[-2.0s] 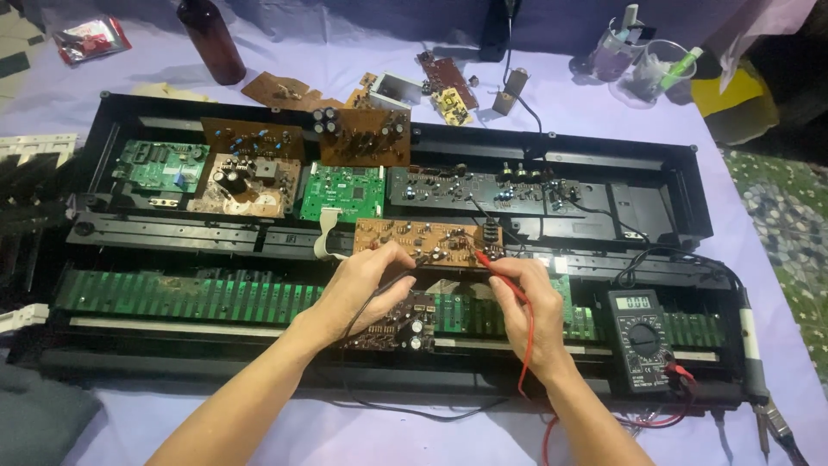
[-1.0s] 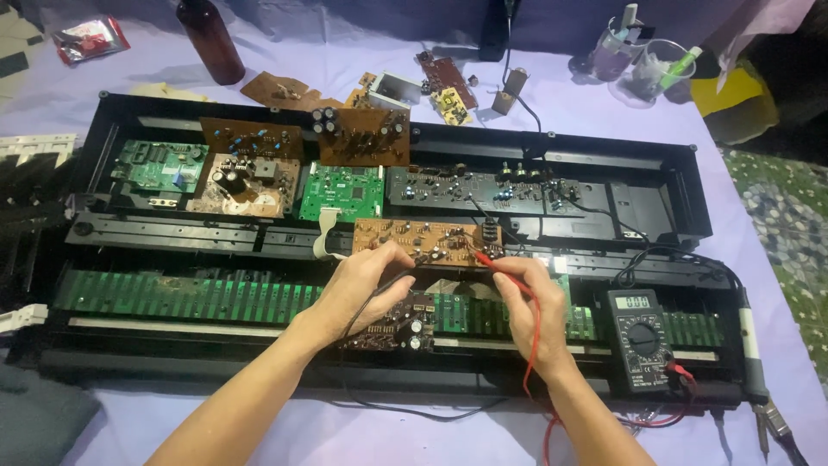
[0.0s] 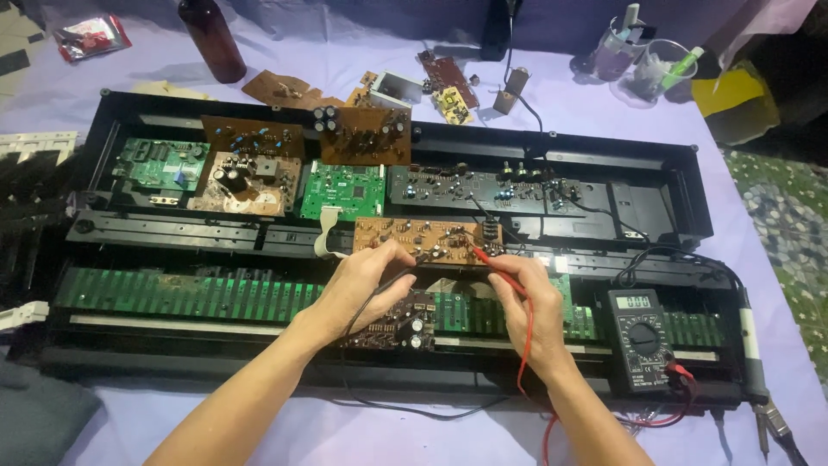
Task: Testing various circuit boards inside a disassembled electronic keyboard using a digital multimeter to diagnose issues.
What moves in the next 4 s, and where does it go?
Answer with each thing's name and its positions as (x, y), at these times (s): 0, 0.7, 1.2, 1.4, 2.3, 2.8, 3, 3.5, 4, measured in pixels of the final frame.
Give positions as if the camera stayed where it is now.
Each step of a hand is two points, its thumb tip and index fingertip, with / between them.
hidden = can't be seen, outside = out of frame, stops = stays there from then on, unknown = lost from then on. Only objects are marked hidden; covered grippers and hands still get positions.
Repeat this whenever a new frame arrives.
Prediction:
red multimeter probe: (501, 272) (503, 271) (501, 270) (509, 276) (506, 277) (503, 287) (512, 294) (482, 308) (485, 297)
black multimeter probe: (395, 278) (394, 279) (394, 279) (393, 279) (397, 288) (396, 286) (389, 285) (372, 336) (387, 333)
dark brown circuit board with capacitors: (392, 325) (392, 325) (392, 325) (392, 325) (392, 325) (392, 325) (392, 325) (414, 309) (418, 304)
left hand: (410, 282)/(410, 264) (409, 283)/(409, 264) (411, 283)/(411, 265) (410, 283)/(410, 264) (416, 290)/(420, 278) (414, 286)/(420, 277) (410, 285)/(415, 273) (389, 329)/(390, 319) (408, 324)/(406, 317)
right hand: (491, 275)/(487, 261) (495, 274)/(493, 262) (494, 274)/(492, 262) (502, 275)/(500, 269) (496, 275)/(493, 267) (489, 279)/(486, 273) (500, 284)/(497, 280) (469, 311)/(464, 293) (472, 297)/(466, 280)

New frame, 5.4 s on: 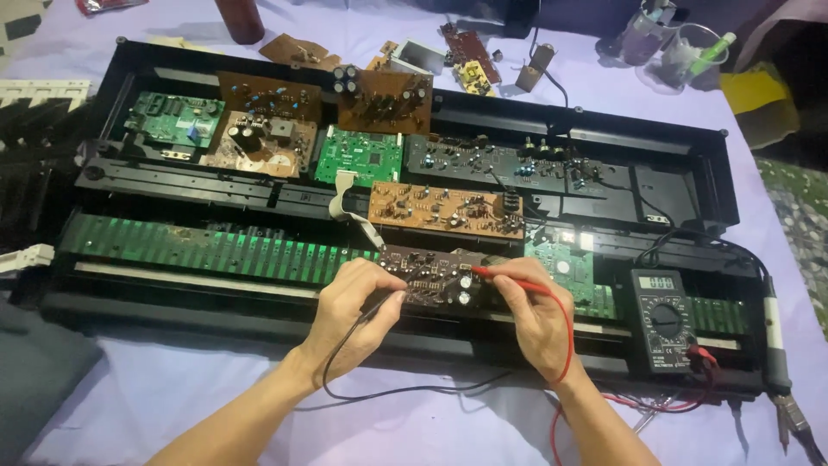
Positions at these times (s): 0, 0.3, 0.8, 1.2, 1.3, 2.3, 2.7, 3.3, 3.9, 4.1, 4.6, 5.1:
red multimeter probe: (506, 278) (506, 278) (524, 280) (525, 287) (519, 301) (467, 328) stops
left hand: (404, 290)/(405, 290) (408, 293)/(408, 291) (406, 293)/(408, 294) (403, 302)/(404, 304) (397, 308)/(399, 309) (397, 306)/(399, 305) stops
right hand: (497, 275)/(486, 270) (498, 274)/(485, 270) (521, 270)/(504, 274) (525, 284)/(514, 282) (515, 303)/(513, 291) (450, 329)/(451, 321) stops

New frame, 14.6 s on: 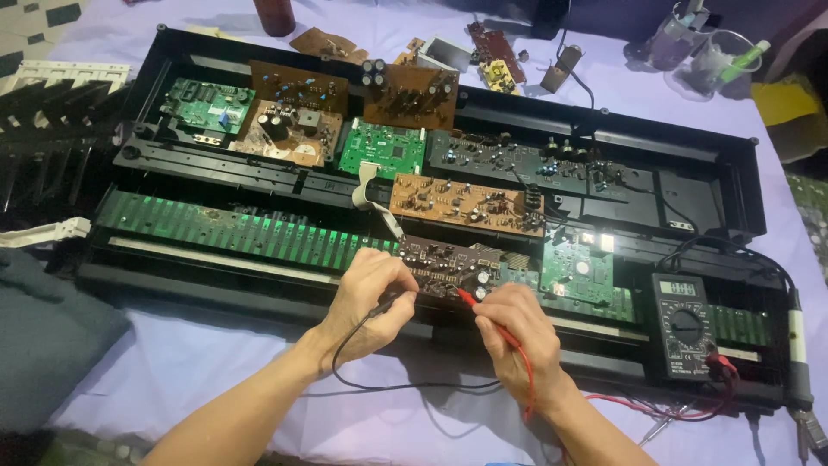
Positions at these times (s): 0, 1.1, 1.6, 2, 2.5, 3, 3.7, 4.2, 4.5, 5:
red multimeter probe: (489, 318) (482, 317) (474, 316) (470, 317) (470, 315) (470, 315) (471, 315) (483, 319) stops
right hand: (475, 319)/(476, 313) (467, 323)/(470, 312) (463, 327)/(462, 308) (459, 328)/(458, 311) (459, 327)/(457, 311) (459, 328)/(457, 310) (460, 322)/(459, 307) (472, 322)/(473, 314) stops

